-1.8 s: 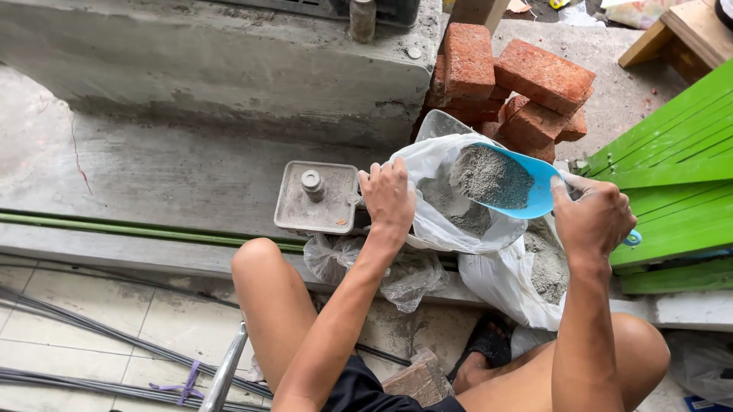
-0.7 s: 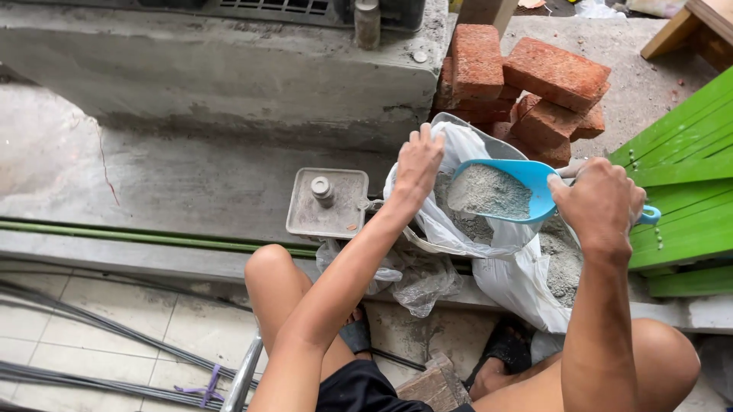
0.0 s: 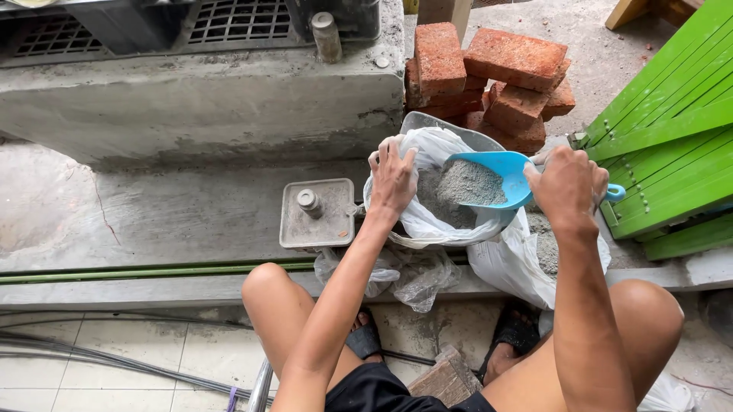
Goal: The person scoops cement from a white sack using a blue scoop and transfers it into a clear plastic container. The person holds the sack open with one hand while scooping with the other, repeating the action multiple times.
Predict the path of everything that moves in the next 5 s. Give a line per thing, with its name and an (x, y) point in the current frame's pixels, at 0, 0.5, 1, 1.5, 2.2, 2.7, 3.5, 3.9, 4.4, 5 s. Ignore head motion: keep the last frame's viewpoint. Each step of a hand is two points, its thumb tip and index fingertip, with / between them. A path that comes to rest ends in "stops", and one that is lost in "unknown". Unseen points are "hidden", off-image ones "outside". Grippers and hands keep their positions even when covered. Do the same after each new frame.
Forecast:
blue plastic scoop: (511, 181) (518, 183) (508, 186) (485, 204) (470, 172) (473, 174) (471, 171) (490, 176) (489, 177) (472, 183)
left hand: (403, 166)/(412, 154) (399, 173)/(404, 159) (421, 160)/(425, 145) (410, 175)/(417, 162) (412, 174)/(420, 164) (414, 182)/(428, 168) (411, 187)/(417, 167) (412, 212)/(394, 199) (393, 229)/(392, 228) (404, 174)/(400, 157)
right hand: (522, 165)/(553, 165) (538, 172)/(547, 164) (515, 178)/(529, 164) (501, 223)/(505, 181) (484, 143)/(480, 145) (460, 144)/(473, 157) (467, 165)/(464, 158) (491, 160)/(506, 175) (491, 159)/(514, 189) (480, 168)/(486, 180)

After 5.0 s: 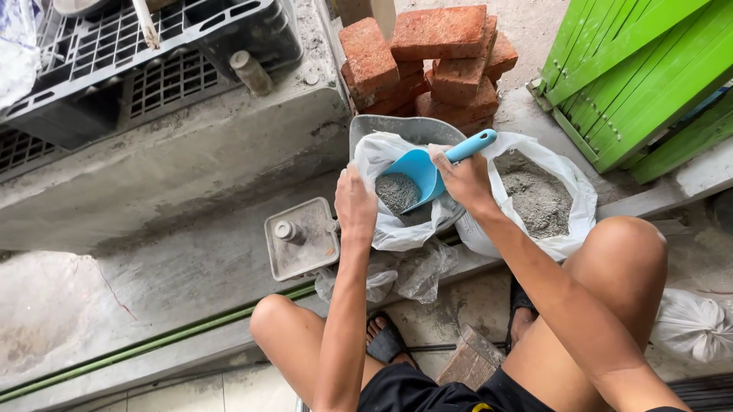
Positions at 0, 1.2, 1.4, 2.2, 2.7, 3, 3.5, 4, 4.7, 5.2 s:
blue plastic scoop: (426, 172) (446, 139) (442, 148) (424, 164) (414, 173) (431, 160) (414, 172) (395, 184) (406, 180) (407, 193)
left hand: (362, 182)/(353, 167) (357, 188)/(355, 157) (372, 154)/(377, 133) (380, 133)/(379, 135) (396, 123)/(390, 124) (378, 164)/(377, 155) (378, 156)/(382, 144) (394, 129)/(402, 127) (348, 176)/(354, 170) (349, 170)/(348, 152)
right hand: (427, 156)/(439, 165) (448, 112)/(455, 124) (434, 123)/(455, 133) (409, 175)/(426, 161) (404, 179)/(399, 162) (421, 169)/(423, 152) (404, 179)/(400, 162) (395, 197)/(381, 173) (409, 194)/(393, 178) (411, 209)/(397, 194)

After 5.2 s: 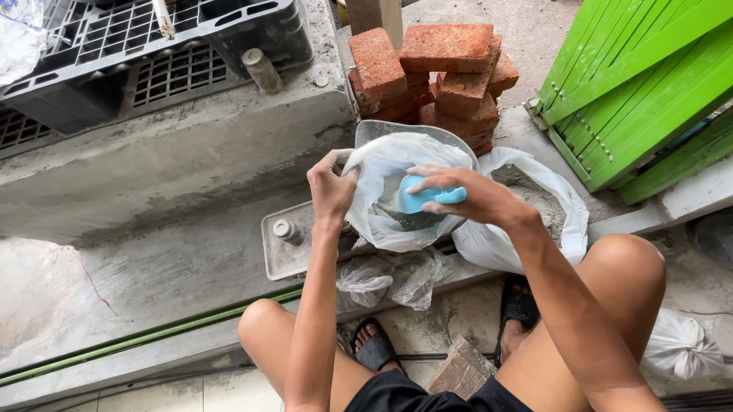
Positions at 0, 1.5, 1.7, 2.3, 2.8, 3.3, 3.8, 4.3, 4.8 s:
blue plastic scoop: (415, 195) (409, 202) (413, 199) (396, 191) (408, 195) (404, 195) (407, 201) (398, 189) (406, 192)
left hand: (356, 169)/(357, 151) (368, 220)/(361, 225) (363, 221)/(357, 224) (363, 211)/(370, 176) (370, 221)/(347, 198) (369, 218)/(349, 199) (373, 199)/(352, 178) (374, 192)/(367, 181) (361, 189)/(357, 180)
right hand: (418, 210)/(404, 195) (416, 213)/(403, 182) (416, 205)/(410, 176) (400, 198)/(388, 175) (421, 199)/(407, 180) (410, 203)/(397, 185) (414, 206)/(398, 189) (405, 197)/(392, 178) (413, 192)/(404, 174)

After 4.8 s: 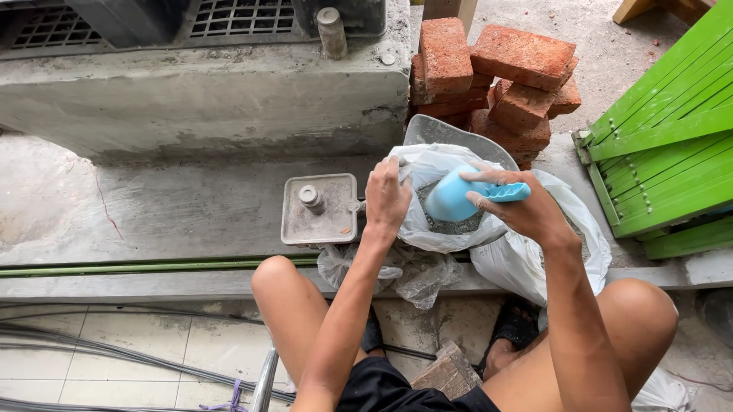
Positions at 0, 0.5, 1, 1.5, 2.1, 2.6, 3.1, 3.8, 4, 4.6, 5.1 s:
blue plastic scoop: (460, 195) (454, 187) (492, 170) (476, 180) (499, 182) (497, 191) (487, 197) (481, 195) (483, 195) (490, 185) (509, 173)
left hand: (406, 178)/(405, 169) (423, 172)/(419, 165) (424, 179)/(411, 168) (427, 182)/(425, 163) (431, 200)/(412, 166) (419, 201)/(415, 184) (423, 198)/(421, 200) (416, 201)/(420, 190) (420, 198)/(423, 185) (407, 185)/(405, 166) (412, 164)/(408, 146)
right hand: (468, 197)/(463, 176) (454, 187)/(455, 168) (496, 164)/(510, 150) (475, 175)/(491, 169) (512, 156)/(523, 159) (512, 174)/(520, 178) (506, 182)/(505, 189) (492, 179)/(491, 193) (493, 181)/(492, 194) (516, 168)/(515, 182) (546, 161)/(535, 172)

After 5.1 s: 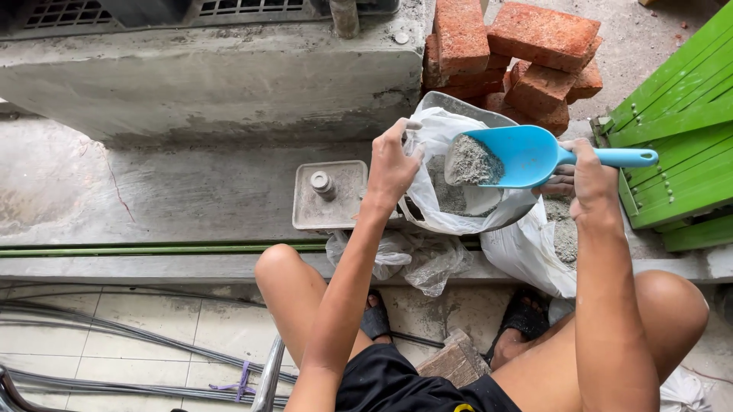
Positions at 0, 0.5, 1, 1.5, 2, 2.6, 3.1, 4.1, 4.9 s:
blue plastic scoop: (525, 157) (540, 155) (535, 159) (533, 158) (524, 168) (490, 173) (483, 169) (471, 171) (474, 175)
left hand: (424, 147)/(420, 128) (424, 154)/(412, 127) (417, 154)/(414, 125) (412, 161)/(414, 128) (417, 142)/(416, 118) (432, 142)/(408, 120) (423, 153)/(424, 131) (443, 160)/(437, 156) (428, 169)/(417, 163)
right hand: (565, 144)/(553, 156) (589, 139)/(578, 141) (581, 143)/(563, 135) (582, 145)/(565, 130) (561, 146)/(552, 139) (495, 171)/(504, 154) (493, 186)/(495, 156) (470, 191)/(475, 172) (480, 189)/(478, 163)

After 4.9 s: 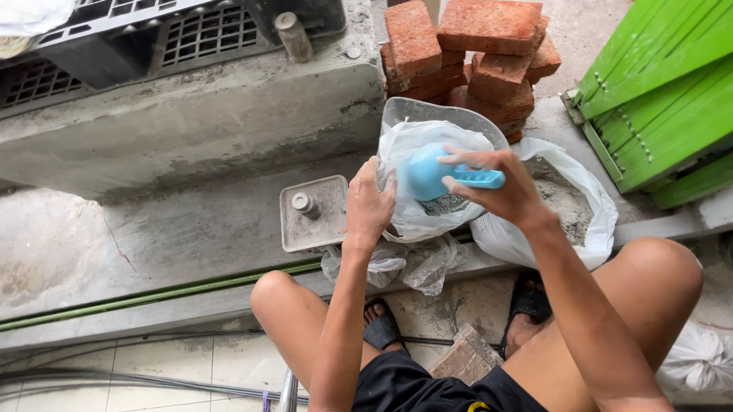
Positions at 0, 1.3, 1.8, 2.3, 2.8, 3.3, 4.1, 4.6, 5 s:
blue plastic scoop: (435, 173) (466, 142) (468, 151) (481, 160) (475, 166) (474, 174) (452, 173) (448, 170) (452, 167)
left hand: (392, 174)/(382, 170) (414, 190)/(407, 202) (402, 194)/(399, 210) (401, 189)/(398, 168) (437, 183)/(424, 179) (423, 168)/(415, 171) (426, 149)/(411, 155) (415, 153)/(406, 158) (420, 155)/(396, 160)
right hand: (443, 185)/(437, 161) (469, 152)/(477, 128) (466, 147)/(475, 145) (509, 126)/(514, 144) (490, 133)/(508, 154) (478, 166)/(490, 176) (458, 163)/(467, 165) (451, 162)/(460, 163) (465, 156)/(470, 156)

